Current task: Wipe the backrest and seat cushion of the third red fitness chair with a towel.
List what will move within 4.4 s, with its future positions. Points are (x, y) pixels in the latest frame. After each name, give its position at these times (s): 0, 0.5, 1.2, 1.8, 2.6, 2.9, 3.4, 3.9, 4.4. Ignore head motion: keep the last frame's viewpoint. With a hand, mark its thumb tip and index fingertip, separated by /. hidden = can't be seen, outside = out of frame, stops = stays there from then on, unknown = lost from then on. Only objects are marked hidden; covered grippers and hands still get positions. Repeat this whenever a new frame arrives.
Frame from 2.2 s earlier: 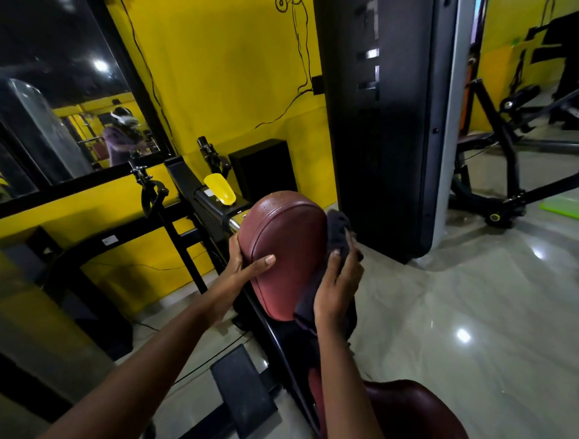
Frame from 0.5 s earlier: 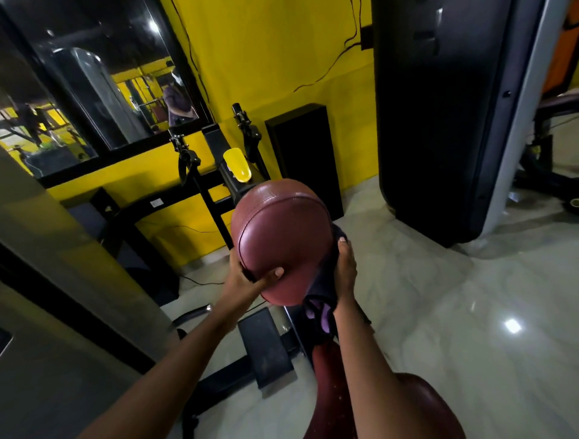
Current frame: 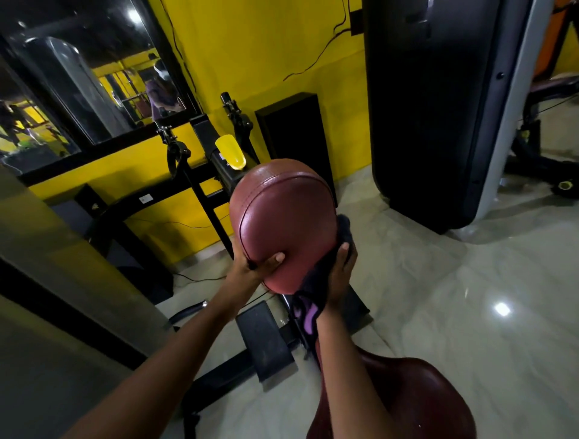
dark towel: (318, 282) (305, 348) (316, 318) (251, 239) (299, 295) (284, 292) (305, 309) (322, 331) (349, 314)
left hand: (285, 256)/(263, 221) (276, 294)/(284, 284) (283, 284)/(270, 287) (227, 194)/(228, 201) (253, 280)/(264, 272) (237, 269)/(255, 262) (256, 292)/(272, 299) (269, 299)/(290, 303) (299, 287)/(315, 275)
right hand: (343, 239)/(343, 233) (312, 299)/(329, 277) (332, 199)/(319, 178) (257, 192)/(246, 170) (256, 192)/(245, 168) (258, 191)/(246, 167) (266, 184)/(250, 165) (353, 240)/(332, 225) (321, 293)/(306, 293)

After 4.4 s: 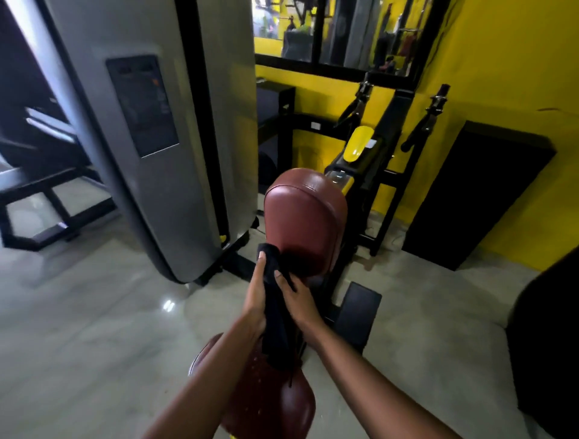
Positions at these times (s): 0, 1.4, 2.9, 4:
dark towel: (275, 303) (266, 413) (253, 352) (290, 363)
left hand: (267, 258)/(290, 266) outside (219, 414)/(220, 423) (222, 408)/(221, 422)
right hand: (272, 274)/(273, 267) (268, 408)/(257, 381) (244, 373)/(237, 349) (280, 362)/(296, 339)

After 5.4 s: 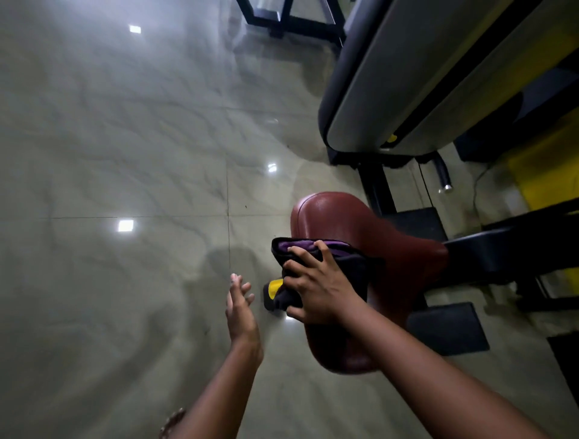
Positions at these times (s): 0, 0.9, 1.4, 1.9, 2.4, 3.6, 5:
dark towel: (326, 276) (333, 207) (385, 230) (352, 263) (487, 381) hidden hidden
left hand: (235, 278)/(245, 275) (301, 228)/(292, 240) (308, 226)/(291, 241) (300, 239)/(298, 246) (421, 274)/(410, 249) unknown
right hand: (288, 311)/(293, 286) (320, 204)/(310, 184) (382, 234)/(389, 221) (335, 282)/(343, 253) (535, 366)/(553, 327) unknown

